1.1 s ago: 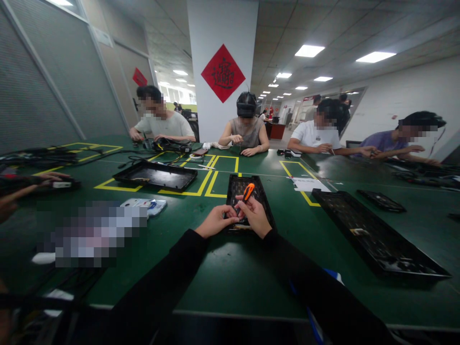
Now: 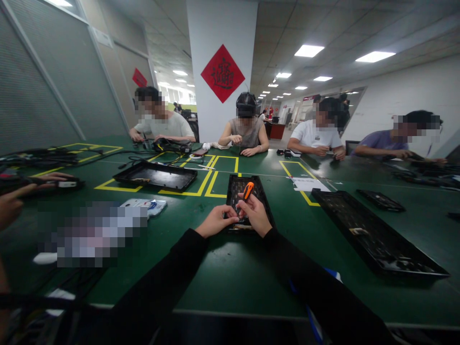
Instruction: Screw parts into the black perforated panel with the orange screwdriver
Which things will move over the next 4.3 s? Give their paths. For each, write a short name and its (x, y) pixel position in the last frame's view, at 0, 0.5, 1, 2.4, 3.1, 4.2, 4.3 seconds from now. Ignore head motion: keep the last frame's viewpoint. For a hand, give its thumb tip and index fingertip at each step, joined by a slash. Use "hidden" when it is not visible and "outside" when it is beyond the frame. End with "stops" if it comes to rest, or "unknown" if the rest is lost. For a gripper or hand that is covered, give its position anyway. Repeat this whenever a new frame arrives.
left hand: (240, 219)/(237, 219) (239, 219)/(238, 218) (239, 219)/(236, 219) (240, 219)/(236, 219) (238, 219)/(238, 218) (232, 208)/(234, 223) (231, 207)/(234, 221)

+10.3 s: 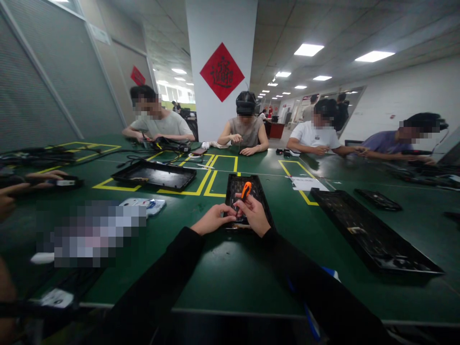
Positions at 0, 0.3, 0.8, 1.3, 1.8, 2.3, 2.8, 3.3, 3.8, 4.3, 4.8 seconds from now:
orange and black screwdriver: (245, 193) (244, 193) (245, 192) (246, 192) (260, 194) (259, 197) (258, 196) (258, 195) (270, 191) stops
left hand: (236, 219)/(236, 218) (237, 219)/(233, 218) (236, 219)/(236, 218) (237, 216)/(236, 217) (227, 196)/(226, 204) (227, 199)/(220, 205) stops
right hand: (240, 202)/(237, 195) (239, 203)/(236, 194) (240, 202)/(237, 194) (241, 202)/(238, 194) (252, 194)/(250, 192) (252, 195)/(250, 196) (251, 195)/(249, 196) (251, 195)/(249, 196) (264, 193)/(259, 197) stops

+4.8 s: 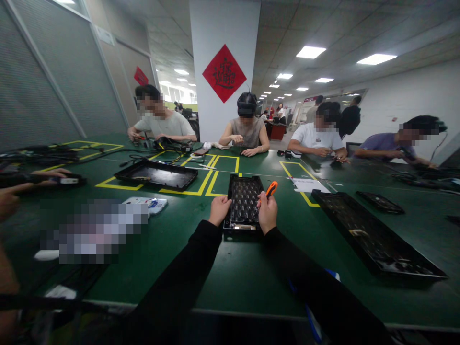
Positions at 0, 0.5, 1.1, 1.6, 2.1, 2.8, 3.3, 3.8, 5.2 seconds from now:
orange and black screwdriver: (270, 191) (262, 190) (258, 187) (256, 188) (262, 190) stops
left hand: (230, 201)/(222, 205) (231, 201)/(222, 205) (229, 202)/(222, 206) (226, 202)/(220, 204) (246, 212)/(246, 208) (247, 221)/(248, 218) stops
right hand: (264, 193)/(259, 198) (257, 195)/(254, 195) (257, 195)/(254, 194) (255, 197)/(255, 189) (256, 198)/(257, 190) stops

